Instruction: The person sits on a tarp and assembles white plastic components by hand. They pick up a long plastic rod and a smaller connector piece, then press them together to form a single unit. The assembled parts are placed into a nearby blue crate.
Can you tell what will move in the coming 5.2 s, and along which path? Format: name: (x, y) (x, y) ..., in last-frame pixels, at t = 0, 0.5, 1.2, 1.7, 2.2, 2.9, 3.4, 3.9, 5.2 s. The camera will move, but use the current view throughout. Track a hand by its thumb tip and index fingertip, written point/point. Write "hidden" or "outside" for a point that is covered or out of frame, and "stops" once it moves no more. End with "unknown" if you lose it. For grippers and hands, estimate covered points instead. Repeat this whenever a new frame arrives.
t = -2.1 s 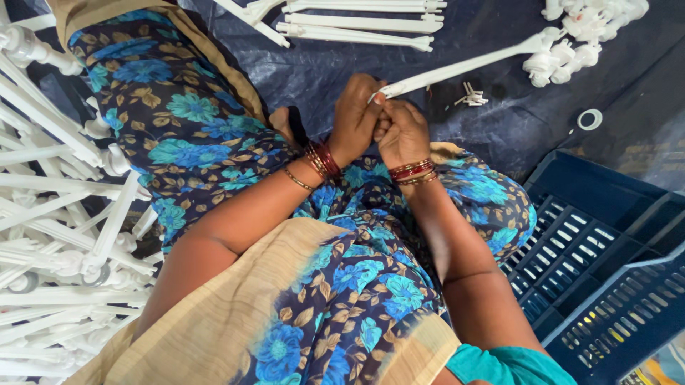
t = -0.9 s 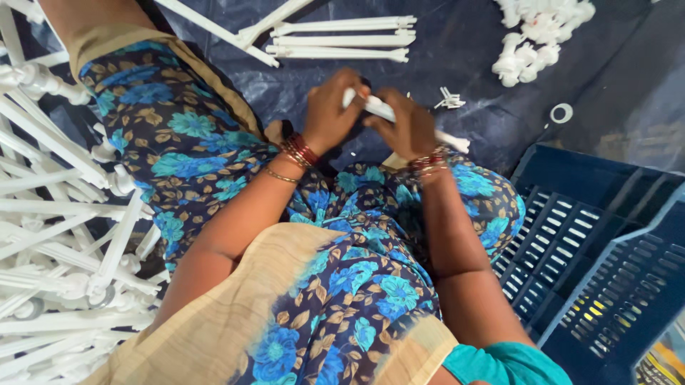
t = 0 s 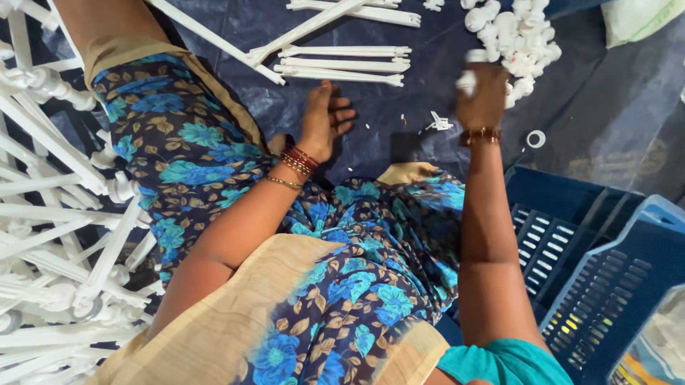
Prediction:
long white plastic rod: (340, 75) (342, 87) (396, 150) (424, 141) (425, 150) (433, 140) (433, 141) (427, 144) (437, 137)
small white plastic connector: (468, 82) (332, 109) (354, 124) (367, 121) (367, 122) (366, 123) (367, 127) stops
left hand: (325, 87)/(334, 90) (340, 87)/(337, 90) (347, 99)/(357, 98) (375, 138)/(372, 123) (375, 139)/(373, 110) (375, 131)/(375, 116) (378, 133)/(377, 121) stops
right hand: (455, 96)/(462, 72) (381, 102)/(386, 89) (355, 143)/(365, 119) (396, 131)/(409, 106) (387, 135)/(393, 119) (388, 131)/(390, 119) stops

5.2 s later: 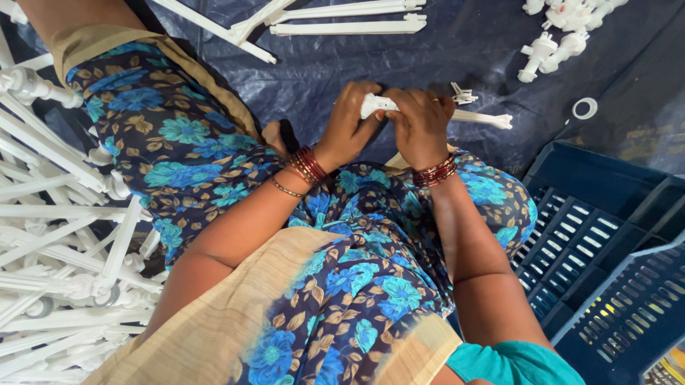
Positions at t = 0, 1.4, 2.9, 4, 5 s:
long white plastic rod: (446, 113) (427, 40) (437, 71) (427, 133) (436, 121)
small white plastic connector: (369, 105) (341, 97) hidden hidden (365, 102)
left hand: (381, 112)/(376, 91) (334, 74)/(338, 77) (355, 96)/(361, 93) (361, 93)/(361, 95) (369, 112)/(368, 93)
right hand: (388, 110)/(388, 95) (449, 88)/(455, 83) (370, 106)/(370, 109) (361, 118)/(373, 102) (392, 114)/(398, 101)

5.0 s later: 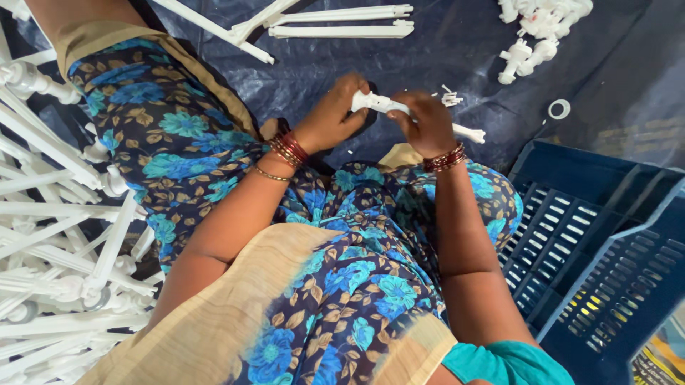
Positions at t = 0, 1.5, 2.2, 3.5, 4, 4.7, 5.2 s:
long white plastic rod: (342, 14) (348, 10) (486, 18) (436, 115) (432, 109) (429, 108) (435, 108)
small white plastic connector: hidden hidden (500, 59) (362, 98) stops
left hand: (365, 110)/(364, 91) (331, 70)/(322, 58) (347, 80)/(342, 74) (375, 110)/(375, 90) (379, 108)/(380, 90) (380, 108)/(378, 93) (380, 109)/(379, 96)
right hand: (387, 112)/(393, 100) (388, 21)/(382, 0) (500, 55)/(507, 55) (396, 106)/(401, 79) (390, 106)/(387, 89) stops

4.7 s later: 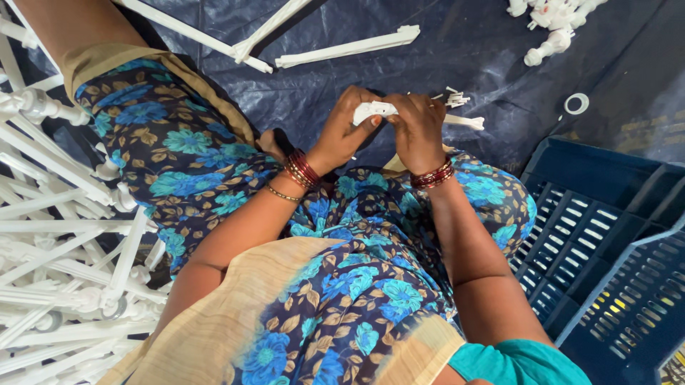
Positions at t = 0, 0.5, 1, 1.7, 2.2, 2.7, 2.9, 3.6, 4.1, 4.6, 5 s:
long white plastic rod: (430, 115) (436, 116) (443, 109) (414, 42) (439, 45) (439, 50) (436, 57) (428, 106) (426, 136) (432, 136) (431, 142)
small white plastic connector: (363, 111) (364, 114) (364, 113) (341, 106) (353, 115) (355, 115) (356, 107) (352, 110) (357, 114) (362, 119) (366, 122)
left hand: (380, 118)/(377, 102) (380, 119)/(378, 106) (377, 116)/(374, 104) (337, 89)/(340, 88) (347, 95)/(353, 95) (351, 99)/(356, 97) (356, 100)/(360, 97) (361, 107)/(362, 105) (373, 117)/(363, 106) (366, 130)/(365, 109) (370, 132)/(369, 110)
right hand: (394, 114)/(386, 100) (395, 115)/(386, 102) (391, 114)/(384, 101) (451, 87)/(452, 87) (364, 108)/(370, 101) (363, 110)/(366, 108) (368, 110)/(369, 114) (362, 128)/(378, 98) (370, 121)/(374, 112) (382, 126)/(386, 113) (376, 131)/(382, 118)

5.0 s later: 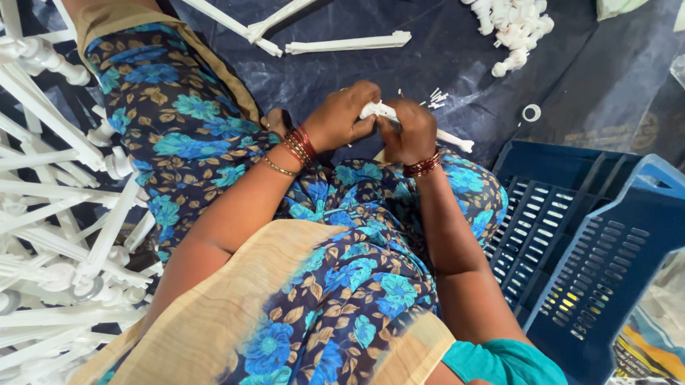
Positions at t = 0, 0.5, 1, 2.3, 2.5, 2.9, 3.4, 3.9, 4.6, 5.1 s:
long white plastic rod: (428, 130) (430, 71) hidden hidden hidden hidden hidden hidden hidden hidden
long white plastic rod: (348, 44) (348, 44) (348, 44) (458, 87) (423, 125) (420, 119) (425, 112) (419, 116) (421, 113) (430, 108)
small white plastic connector: (370, 109) (376, 31) hidden hidden hidden hidden hidden hidden hidden hidden
small white plastic connector: (510, 62) (510, 62) (522, 59) (352, 85) (359, 94) (366, 95) (369, 98) stops
left hand: (374, 119)/(375, 98) (319, 51)/(311, 37) (327, 76)/(328, 73) (368, 94)/(368, 83) (373, 106)/(372, 91) stops
right hand: (378, 118)/(385, 107) (455, 100)/(461, 96) (477, 70)/(505, 53) (446, 91)/(456, 73) (396, 108)/(396, 90) (382, 108)/(383, 95) stops

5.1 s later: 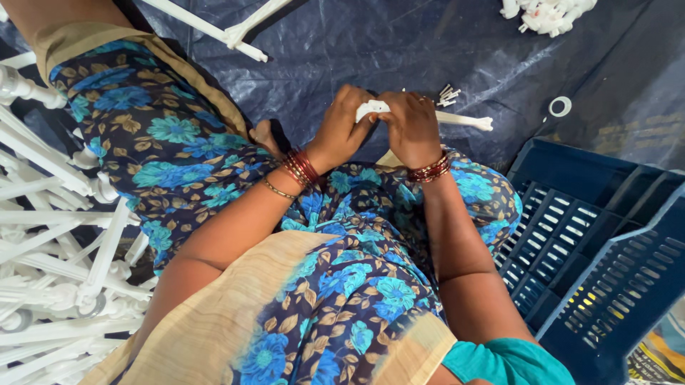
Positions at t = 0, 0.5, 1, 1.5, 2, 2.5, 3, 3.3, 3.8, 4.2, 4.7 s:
long white plastic rod: (433, 115) (418, 66) (420, 49) (420, 55) (417, 43) (419, 39) (435, 50) (439, 57) (439, 58) (437, 67) (438, 82)
small white plastic connector: (364, 110) (336, 89) (337, 98) (341, 101) (340, 103) (341, 104) (348, 113) (351, 112) (353, 111) (347, 104) (356, 109)
left hand: (373, 115)/(371, 98) (338, 86)/(340, 84) (333, 77)/(337, 80) (336, 79)/(339, 85) (331, 78)/(338, 83) (334, 80)/(340, 84) (342, 91)/(348, 95) (346, 97)/(351, 97) (348, 99)/(352, 98) (354, 102)/(357, 94) (362, 107)/(362, 100)
right hand: (383, 112)/(380, 100) (469, 76)/(485, 66) (442, 85)/(448, 89) (444, 85)/(447, 85) (422, 105)/(424, 100) (416, 98)/(416, 93) (359, 108)/(364, 105) (359, 111)/(363, 106) (359, 111)/(363, 111) (367, 113)/(367, 117) (368, 114)/(367, 114)

